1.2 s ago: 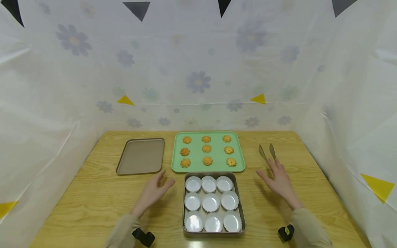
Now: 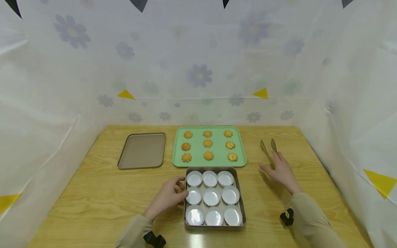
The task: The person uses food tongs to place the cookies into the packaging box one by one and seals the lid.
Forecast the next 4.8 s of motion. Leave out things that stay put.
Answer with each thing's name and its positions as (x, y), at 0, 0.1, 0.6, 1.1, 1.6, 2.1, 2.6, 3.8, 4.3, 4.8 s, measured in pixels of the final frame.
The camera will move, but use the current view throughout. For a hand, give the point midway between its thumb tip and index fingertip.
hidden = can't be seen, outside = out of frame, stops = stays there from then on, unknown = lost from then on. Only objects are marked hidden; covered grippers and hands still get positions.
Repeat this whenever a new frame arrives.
metal food tongs: (271, 154) (271, 154) (271, 153) (271, 153) (271, 151) (265, 152) (252, 156) (243, 159) stops
right hand: (269, 158) (269, 158) (272, 153) (272, 155) (275, 154) (267, 154) (257, 163) (248, 167) stops

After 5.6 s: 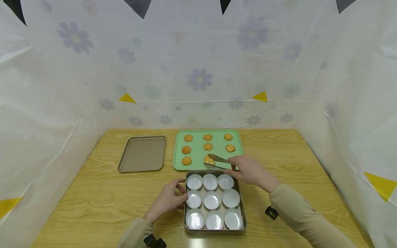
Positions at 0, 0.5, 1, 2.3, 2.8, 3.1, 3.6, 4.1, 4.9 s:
metal food tongs: (223, 164) (213, 174) (210, 179) (214, 175) (237, 153) (242, 153) (240, 151) stops
golden flower-shaped cookie: (210, 161) (198, 172) (196, 179) (195, 185) stops
right hand: (230, 172) (218, 179) (217, 185) (217, 180) (239, 157) (246, 161) (243, 158) stops

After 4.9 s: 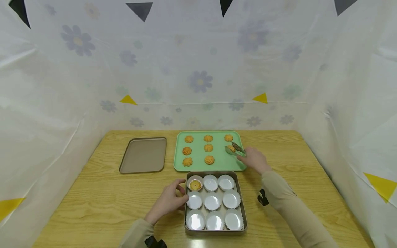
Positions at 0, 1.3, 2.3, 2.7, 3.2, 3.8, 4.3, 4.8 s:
metal food tongs: (239, 152) (239, 157) (225, 180) (224, 182) (222, 183) (235, 158) (241, 145) (238, 141)
golden flower-shaped cookie: (231, 148) (227, 152) (212, 177) (211, 180) (211, 185) stops
right hand: (243, 159) (244, 166) (234, 189) (232, 190) (231, 190) (239, 167) (244, 152) (242, 143)

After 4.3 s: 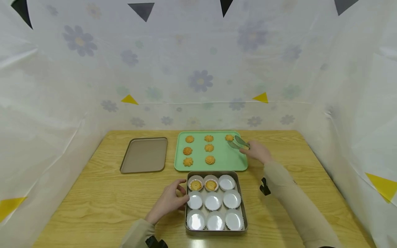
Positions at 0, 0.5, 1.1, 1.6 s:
right hand: (245, 152) (243, 143) stops

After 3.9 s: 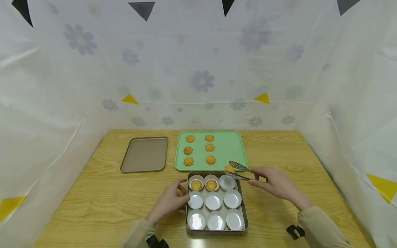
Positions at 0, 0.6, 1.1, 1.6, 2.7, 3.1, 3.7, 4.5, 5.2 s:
metal food tongs: (245, 174) (244, 177) (242, 179) (240, 180) (239, 179) (239, 179) (237, 181) stops
golden flower-shaped cookie: (230, 169) (228, 177) (229, 179) (228, 181) stops

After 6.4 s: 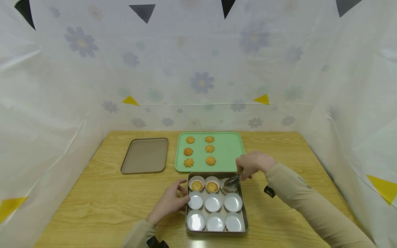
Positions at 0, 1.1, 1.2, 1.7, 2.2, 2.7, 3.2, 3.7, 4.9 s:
metal food tongs: (234, 180) (235, 177) (235, 177) (235, 177) (235, 172) (228, 160) (227, 161) (224, 160) (222, 160)
right hand: (245, 181) (246, 178) (247, 178) (246, 178) (240, 174) (233, 163) (230, 166) (227, 166) (226, 166)

